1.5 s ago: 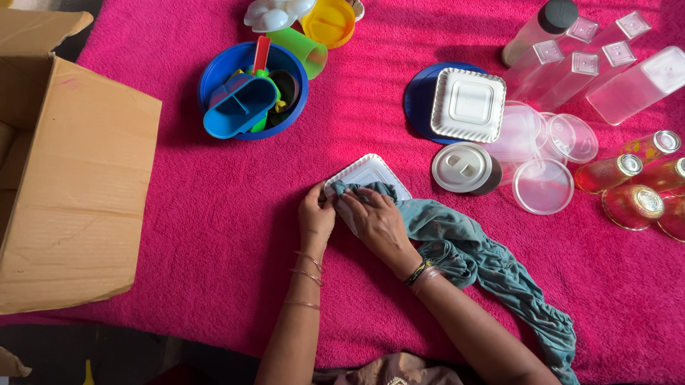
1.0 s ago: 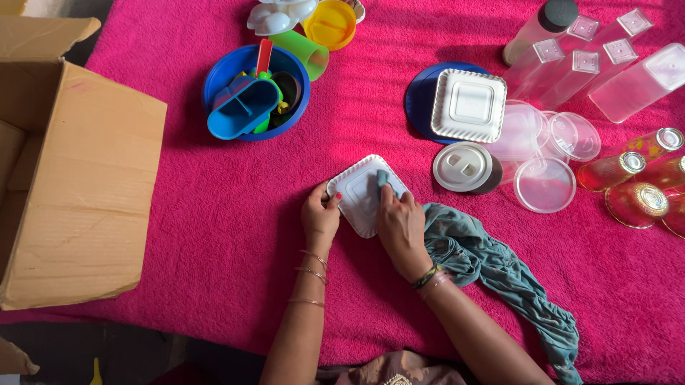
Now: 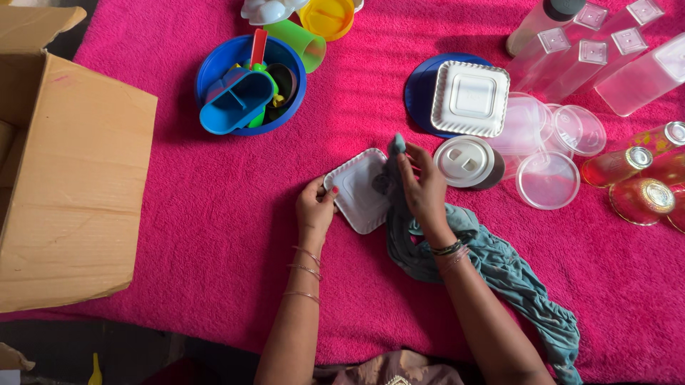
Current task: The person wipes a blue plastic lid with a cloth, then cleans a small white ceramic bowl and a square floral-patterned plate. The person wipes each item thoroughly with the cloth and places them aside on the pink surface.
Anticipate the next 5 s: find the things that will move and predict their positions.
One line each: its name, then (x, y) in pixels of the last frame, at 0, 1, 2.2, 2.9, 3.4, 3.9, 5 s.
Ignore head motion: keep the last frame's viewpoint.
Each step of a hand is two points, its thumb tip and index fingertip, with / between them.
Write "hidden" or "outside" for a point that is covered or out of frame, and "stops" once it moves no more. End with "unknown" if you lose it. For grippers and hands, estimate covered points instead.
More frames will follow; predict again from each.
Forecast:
square floral-patterned plate: (366, 190) (371, 190) (367, 193) (361, 203) (358, 207) (360, 213) (363, 206)
teal cloth: (482, 259) (472, 249) (472, 247) (470, 256) (483, 265) (488, 272) (482, 253)
left hand: (336, 188)/(333, 177) (333, 191)/(332, 174) (343, 183)/(333, 173) (319, 173)/(324, 180) (310, 184)/(326, 198) (313, 186)/(323, 206) (310, 181)/(330, 200)
right hand: (396, 163)/(401, 150) (345, 211)/(343, 185) (400, 180)/(403, 179) (355, 201)/(344, 176) (347, 193)/(339, 178) (365, 188)/(356, 174) (347, 214)/(336, 194)

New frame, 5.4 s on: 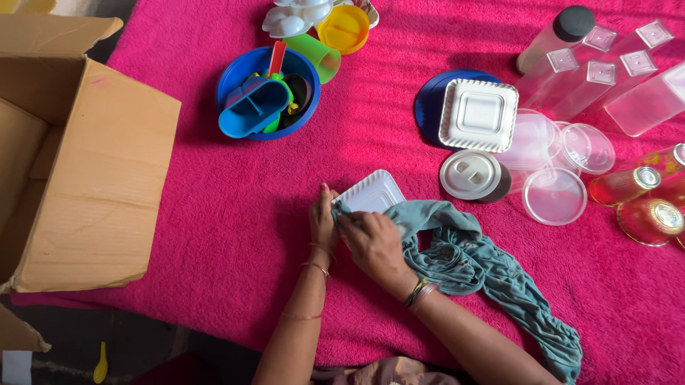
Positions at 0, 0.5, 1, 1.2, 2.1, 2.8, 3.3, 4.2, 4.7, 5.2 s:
square floral-patterned plate: (371, 212) (370, 212) (374, 216) (373, 218) (379, 220) (375, 221) (376, 220) (379, 220) (377, 210) (393, 208)
teal cloth: (485, 262) (477, 257) (479, 263) (484, 269) (489, 271) (488, 273) (486, 269) (495, 277) (481, 301) (564, 333)
left hand: (321, 185)/(339, 206) (325, 184)/(340, 201) (344, 184)/(335, 192) (370, 200)/(361, 178) (367, 202)/(368, 181) (368, 202)/(370, 181) (368, 200)/(370, 180) (370, 199)/(357, 179) (365, 199)/(346, 183) (407, 229)/(397, 216)
right hand: (346, 231)/(343, 214) (355, 222)/(344, 203) (382, 273)/(366, 265) (391, 222)/(388, 211) (397, 193)/(385, 180) (388, 217)/(390, 213) (375, 244)/(375, 236) (394, 263)/(395, 257) (492, 280)/(483, 272) (679, 365)/outside

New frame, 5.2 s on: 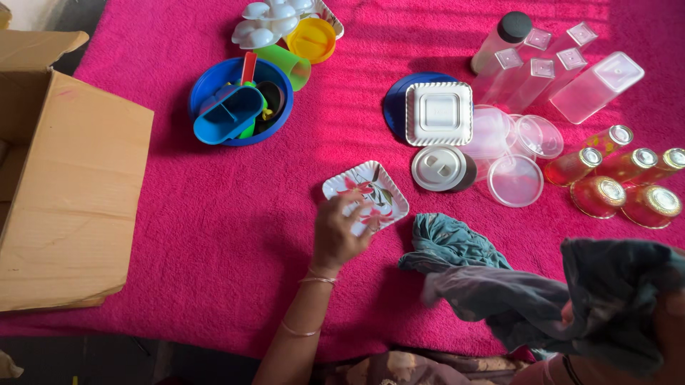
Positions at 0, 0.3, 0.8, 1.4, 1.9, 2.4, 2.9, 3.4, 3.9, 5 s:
teal cloth: (524, 294) (455, 244) (451, 249) (453, 250) (463, 259) (466, 253) (424, 252) stops
white square plate with fluted rim: (439, 113) (439, 113) (439, 113) (439, 113) (439, 113) (439, 113) (439, 113) (439, 113) (439, 113) (336, 128)
round white lid: (439, 168) (439, 168) (439, 168) (439, 168) (439, 168) (439, 168) (433, 166) (428, 162) (411, 152) (405, 145)
small dark brown container: (466, 174) (466, 174) (466, 174) (466, 174) (466, 174) (466, 174) (451, 175) (445, 174) (425, 170) (414, 167)
left hand: (380, 217)/(370, 205) (320, 184)/(313, 184) (325, 178)/(323, 179) (323, 177)/(323, 181) (326, 179)/(326, 179) (328, 174)/(325, 177) (328, 174)/(325, 178) (328, 175)/(324, 178) (337, 165)/(331, 158) (308, 138)/(311, 136)
right hand: (615, 303)/(623, 292) (467, 203)/(475, 193) (345, 206)/(341, 197) (343, 206)/(332, 197) (360, 234)/(354, 232) (370, 190)/(374, 175) (425, 196)/(446, 145) (430, 189)/(443, 146) (412, 175)/(430, 137) (402, 169)/(423, 137)

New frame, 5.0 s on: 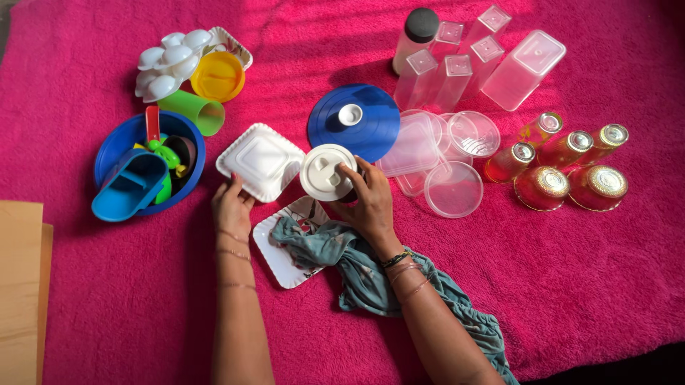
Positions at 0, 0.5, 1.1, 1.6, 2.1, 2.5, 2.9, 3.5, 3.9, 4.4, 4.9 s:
teal cloth: (380, 278) (380, 278) (380, 278) (380, 278) (380, 278) (380, 278) (380, 278) (380, 278) (380, 278) (401, 283) (411, 291)
white square plate with fluted rim: (260, 161) (243, 176) (238, 166) (235, 165) (234, 166) (236, 165) (261, 163) (322, 148) (320, 142) stops
round white lid: (329, 172) (336, 124) (326, 54) (333, 37) (327, 102) (330, 109) stops
small dark brown container: (345, 192) (351, 139) (340, 69) (332, 49) (329, 43) stops
round blue plastic lid: (353, 124) (353, 124) (345, 86) (343, 66) (331, 59) stops
left hand: (236, 174)/(241, 171) (223, 190)/(225, 193) (221, 179)/(219, 179) (222, 180)/(218, 182) (222, 178)/(217, 180) (222, 178)/(221, 175) (246, 176)/(251, 177) (293, 154)/(287, 147) (280, 226)/(262, 213) (246, 219)/(259, 214) (240, 222)/(259, 215)
right hand: (332, 198)/(343, 163) (336, 152)/(350, 120) (329, 77)/(343, 46) (332, 33)/(344, 11) (343, 116)/(331, 100) (308, 196)/(312, 170) (313, 198)/(327, 178) (329, 187)/(341, 174) (318, 191)/(326, 180) (272, 269)/(254, 249) (291, 236)/(283, 215)

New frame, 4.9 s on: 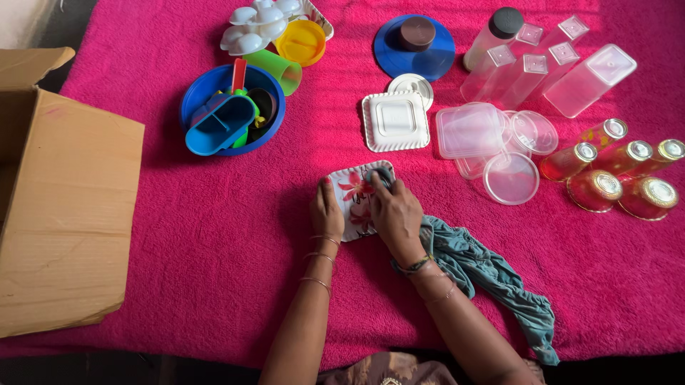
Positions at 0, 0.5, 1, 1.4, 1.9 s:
teal cloth: (471, 267) (469, 264) (463, 254) (471, 258) (463, 255)
right hand: (376, 197)/(373, 177) (353, 222)/(359, 224) (360, 222)/(347, 208) (386, 210)/(380, 206) (341, 254)/(348, 195)

